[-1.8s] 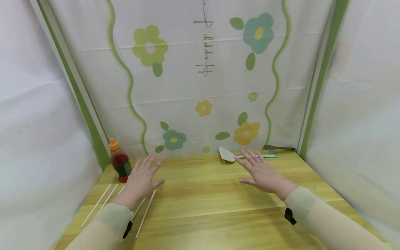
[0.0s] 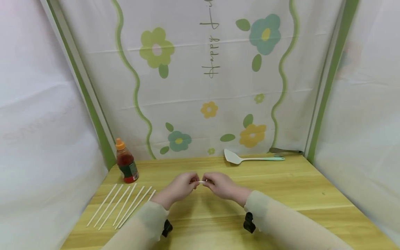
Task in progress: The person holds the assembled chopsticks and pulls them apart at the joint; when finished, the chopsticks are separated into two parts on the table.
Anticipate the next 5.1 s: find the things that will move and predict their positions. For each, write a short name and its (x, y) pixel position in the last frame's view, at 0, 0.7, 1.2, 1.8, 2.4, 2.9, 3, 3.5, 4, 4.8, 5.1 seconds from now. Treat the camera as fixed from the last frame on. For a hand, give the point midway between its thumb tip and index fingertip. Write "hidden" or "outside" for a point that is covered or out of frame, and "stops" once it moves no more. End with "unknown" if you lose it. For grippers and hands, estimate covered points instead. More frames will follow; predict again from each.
white chopstick: (200, 182) (198, 175) (196, 177) (198, 196) stops
white chopstick: (144, 206) (144, 206) (144, 206) (144, 206) (144, 206) (144, 206) (144, 206) (144, 206) (147, 210) (208, 185) (215, 185)
white chopstick half: hidden (222, 174) (234, 175) (232, 196) (230, 197) (230, 197) (229, 197) (230, 197) (230, 196) (228, 196) (227, 196)
left hand: (199, 186) (205, 177) (197, 180) (197, 200) (198, 201) (189, 194) (184, 192) (142, 204) (144, 206) (206, 186) (214, 190)
right hand: (202, 187) (216, 176) (230, 177) (227, 198) (226, 199) (226, 198) (226, 198) (227, 199) (227, 199) (209, 185) (215, 189)

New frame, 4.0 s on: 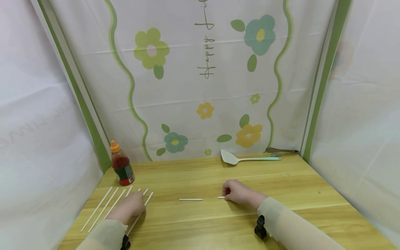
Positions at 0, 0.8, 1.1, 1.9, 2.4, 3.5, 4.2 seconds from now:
white chopstick: (140, 213) (203, 186) (209, 186) (211, 189) (209, 191) (194, 187) (192, 201)
white chopstick half: hidden hidden hidden hidden hidden (223, 184) (226, 202)
left hand: (140, 209) (203, 188) (211, 191) (210, 195) (209, 196) (200, 194) (193, 206)
right hand: (224, 200) (206, 186) (212, 190) (213, 194) (211, 195) (218, 186) (224, 204)

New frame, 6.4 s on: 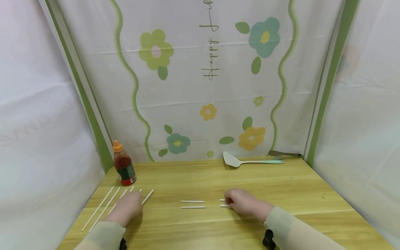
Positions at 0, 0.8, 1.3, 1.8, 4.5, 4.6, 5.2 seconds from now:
white chopstick: (136, 209) (205, 192) (208, 195) (184, 195) (192, 212) stops
white chopstick: (127, 211) (127, 211) (127, 211) (127, 211) (130, 206) (134, 204) (183, 185)
white chopstick half: hidden hidden hidden (234, 184) (228, 211) stops
left hand: (137, 206) (205, 195) (209, 200) (189, 199) (127, 206) (130, 204) (182, 188)
right hand: (229, 208) (208, 198) (210, 200) (227, 187) (227, 214) (226, 214) (206, 190)

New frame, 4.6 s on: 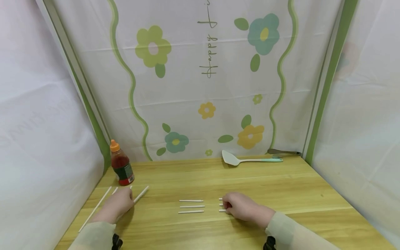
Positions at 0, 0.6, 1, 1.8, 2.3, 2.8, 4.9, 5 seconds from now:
white chopstick: (132, 204) (182, 185) (203, 183) (192, 181) (189, 188) (194, 195) (191, 197) (191, 197)
white chopstick: (119, 209) (119, 209) (119, 209) (119, 209) (119, 209) (119, 209) hidden (137, 200)
white chopstick half: hidden hidden hidden (220, 179) (228, 183) (226, 193) stops
left hand: (128, 205) (180, 188) (203, 186) (198, 183) (192, 191) (196, 200) unknown
right hand: (226, 213) (205, 190) (204, 188) (215, 182) (223, 187) (224, 196) stops

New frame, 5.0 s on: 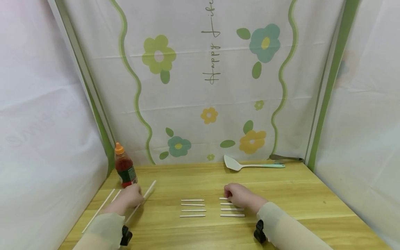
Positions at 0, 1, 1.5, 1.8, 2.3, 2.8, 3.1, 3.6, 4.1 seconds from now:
white chopstick: (140, 201) (204, 196) (205, 195) (205, 196) (189, 187) (193, 192) (193, 194) stops
white chopstick half: hidden hidden hidden hidden (229, 181) (226, 191) (226, 193) stops
left hand: (141, 201) (203, 200) (205, 199) (204, 198) (191, 191) (193, 195) (193, 197) (193, 199) (175, 189)
right hand: (228, 201) (206, 200) (207, 199) (207, 198) (223, 184) (224, 194) stops

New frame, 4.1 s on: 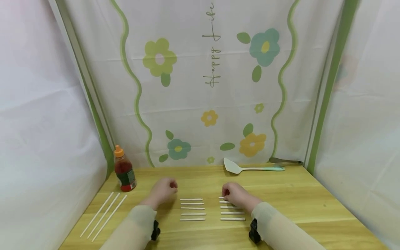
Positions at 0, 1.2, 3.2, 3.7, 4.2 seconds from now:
white chopstick: (109, 218) hidden hidden (190, 222) (190, 221)

